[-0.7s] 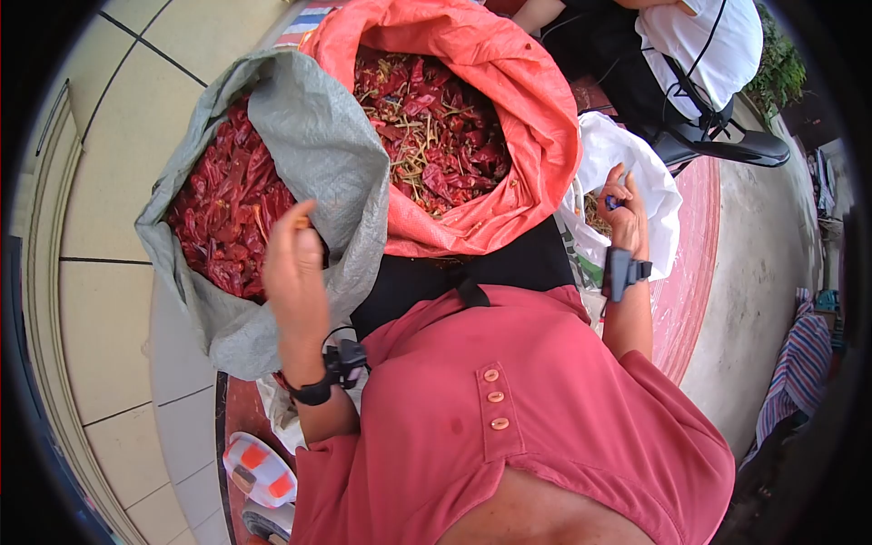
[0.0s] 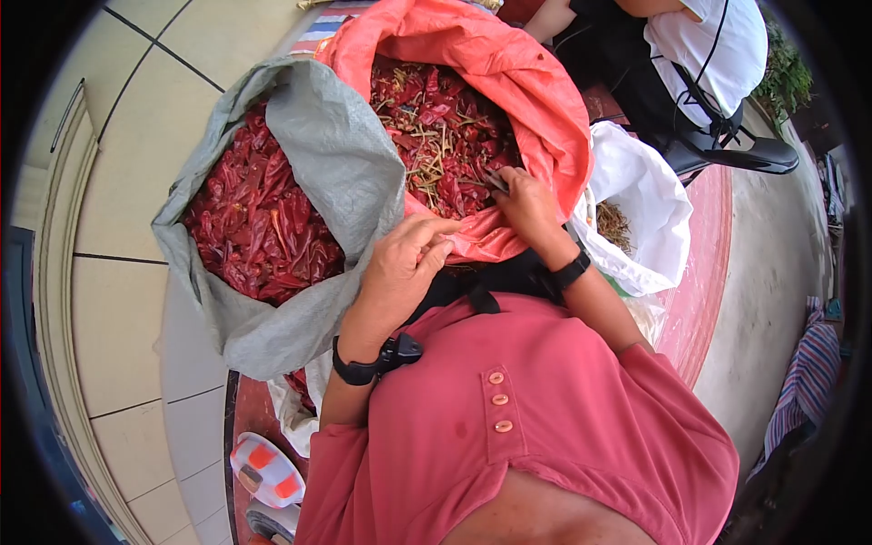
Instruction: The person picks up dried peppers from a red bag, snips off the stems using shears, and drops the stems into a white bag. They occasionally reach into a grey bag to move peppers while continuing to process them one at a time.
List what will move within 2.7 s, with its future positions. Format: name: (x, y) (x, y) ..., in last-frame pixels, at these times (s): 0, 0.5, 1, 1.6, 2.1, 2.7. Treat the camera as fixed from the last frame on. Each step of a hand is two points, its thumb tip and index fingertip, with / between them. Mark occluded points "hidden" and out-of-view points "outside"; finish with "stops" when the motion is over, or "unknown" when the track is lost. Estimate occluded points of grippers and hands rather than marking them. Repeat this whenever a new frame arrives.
small shears with blue handle: (497, 181) (529, 156) (510, 177) (523, 177) (527, 187) (530, 198)
dried red pepper: hidden (482, 147) (461, 173) (481, 179) (488, 190) (494, 204)
left hand: (449, 242)/(455, 226) (451, 209)/(448, 186) (456, 177)/(457, 168) (490, 185)/(477, 143) (491, 196)/(482, 203) (497, 210)/(491, 204)
right hand: (497, 191)/(502, 180) (502, 155)/(503, 148) (478, 180)/(475, 160) (492, 180)/(489, 176) (494, 183)/(497, 176) (521, 175)/(515, 173)

